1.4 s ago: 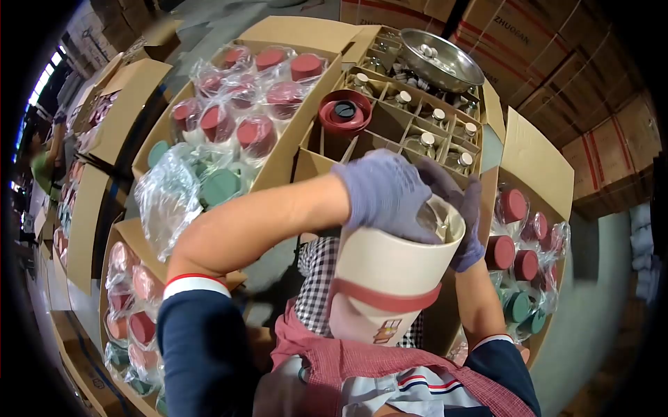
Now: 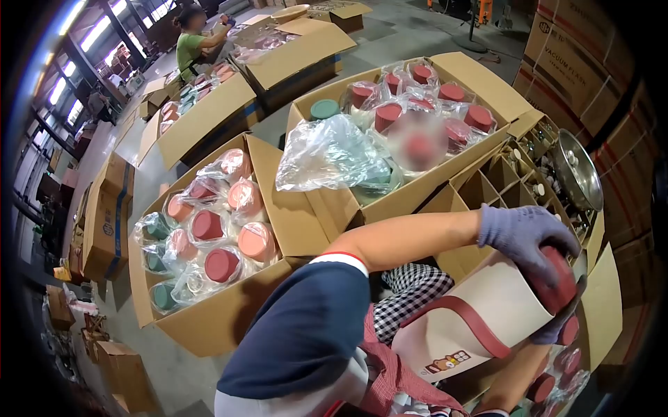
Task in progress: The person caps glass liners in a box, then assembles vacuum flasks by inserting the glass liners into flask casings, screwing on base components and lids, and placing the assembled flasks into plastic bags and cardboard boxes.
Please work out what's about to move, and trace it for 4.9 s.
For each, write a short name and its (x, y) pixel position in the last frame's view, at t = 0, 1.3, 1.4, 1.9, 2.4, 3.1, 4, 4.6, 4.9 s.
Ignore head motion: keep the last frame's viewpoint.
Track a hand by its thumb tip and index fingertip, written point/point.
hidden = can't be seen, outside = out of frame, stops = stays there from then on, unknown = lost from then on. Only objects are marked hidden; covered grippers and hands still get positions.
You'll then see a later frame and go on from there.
cream flask casing with red handle: (475, 318) (514, 322) (515, 325) (494, 335) (487, 347) (468, 334) (452, 345) (456, 335) (459, 340)
red screw-on flask base: (553, 277) (548, 269) (551, 278) (536, 297) (537, 305) (537, 295) (532, 287) (537, 282) (537, 304)
left hand: (544, 291)/(568, 263) (541, 224)/(550, 218) (548, 254)/(556, 240) (539, 278)/(538, 278) (535, 303)/(538, 293) (531, 282)/(541, 271) (546, 320)/(549, 297) (543, 316)/(545, 289) (549, 297)/(547, 287)
right hand: (584, 280)/(573, 261) (588, 284)/(579, 256) (584, 281)/(569, 261) (570, 306)/(546, 298) (564, 318)/(549, 296) (588, 297)/(553, 270) (584, 290)/(552, 273) (576, 282)/(550, 269) (565, 284)/(548, 280)

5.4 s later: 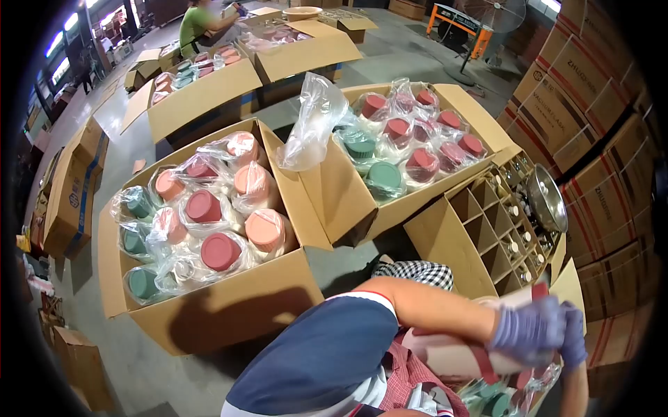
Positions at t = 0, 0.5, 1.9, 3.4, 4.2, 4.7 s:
cream flask casing with red handle: (464, 349) (439, 283) outside hidden hidden hidden
red screw-on flask base: (543, 318) (431, 192) hidden hidden hidden hidden
cream flask casing with red handle: (420, 170) (420, 170) hidden (415, 167) (442, 112) (525, 215)
clear plastic bag: (417, 181) (417, 181) hidden (408, 180) (424, 118) (510, 237)
left hand: (543, 358)/(543, 340) (405, 179)/(409, 186) (441, 295)/(441, 290) (427, 142)/(427, 145) (437, 88)/(442, 84) (480, 200)/(484, 186)
right hand: (554, 316)/(552, 319) (477, 323)/(482, 313) outside (472, 288)/(492, 277) (467, 290)/(480, 281) (537, 266)/(532, 247)

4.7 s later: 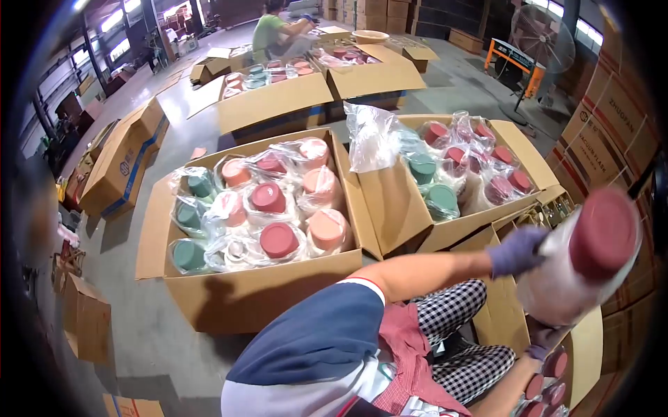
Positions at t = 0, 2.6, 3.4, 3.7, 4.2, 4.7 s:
cream flask casing with red handle: (569, 269) (423, 332) (433, 331) (433, 331) (433, 331) (438, 325)
red screw-on flask base: hidden (575, 282) (576, 300) (556, 314) (569, 313) (589, 310)
silvered glass liner: (545, 284) (545, 284) (545, 284) (554, 283) (607, 276) (572, 306)
clear plastic bag: (553, 287) hidden hidden hidden (442, 320) (442, 320)
left hand: (540, 260)/(544, 248) (578, 258)/(575, 257) (575, 268)/(573, 267) (556, 285)/(561, 273) (609, 269)/(629, 234) (565, 311)/(576, 307)
right hand: (573, 314)/(570, 297) (598, 289)/(593, 278) (584, 306)/(587, 299) (565, 334)/(561, 327) (608, 304)/(600, 281) (563, 309)/(567, 299)

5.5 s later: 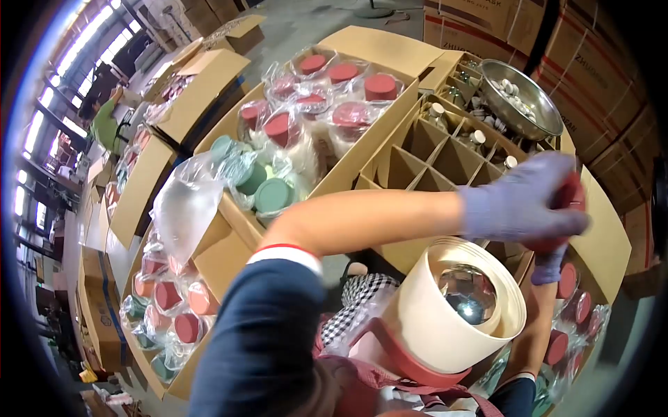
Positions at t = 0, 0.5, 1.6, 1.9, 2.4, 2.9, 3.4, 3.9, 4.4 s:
cream flask casing with red handle: (438, 318) (438, 318) (372, 340) (371, 348) (381, 335) (382, 335) (410, 329) (427, 333) (428, 281)
red screw-on flask base: (558, 208) (600, 327) (462, 381) (456, 388) outside (417, 405) (463, 350) (449, 335) (323, 231)
left hand: (576, 229)/(570, 197) (466, 382)/(529, 394) (406, 367)/(455, 334) (419, 396)/(456, 368) (419, 387)/(455, 352) (393, 393)/(428, 353) (433, 387)/(460, 352) (409, 350)/(432, 326) (275, 235)/(295, 230)
right hand: (563, 220)/(563, 207) (605, 292)/(599, 250) (495, 378)/(490, 333) (510, 379)/(471, 356) outside/(472, 368) outside/(453, 382) (567, 314)/(488, 290) (542, 337)/(485, 304) (419, 343)/(422, 324)

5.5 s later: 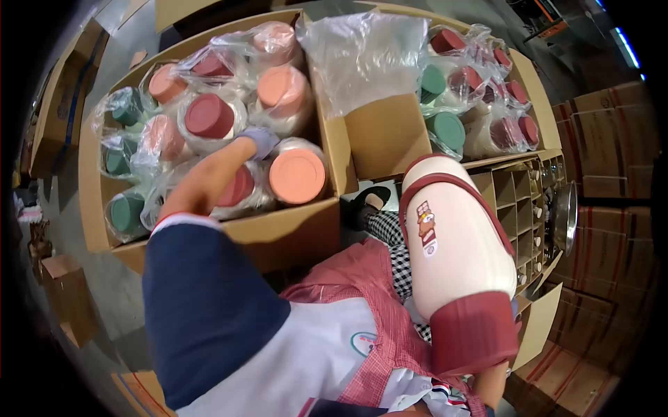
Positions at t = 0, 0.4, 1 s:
cream flask casing with red handle: (459, 255) (463, 236) (272, 155)
bagged flask with peach cap: (296, 173) (231, 94) (100, 160)
left hand: (273, 150)/(272, 148) (129, 112)/(143, 98) unknown
right hand: (488, 300)/(502, 283) (452, 276)/(465, 250) (291, 172)/(301, 165)

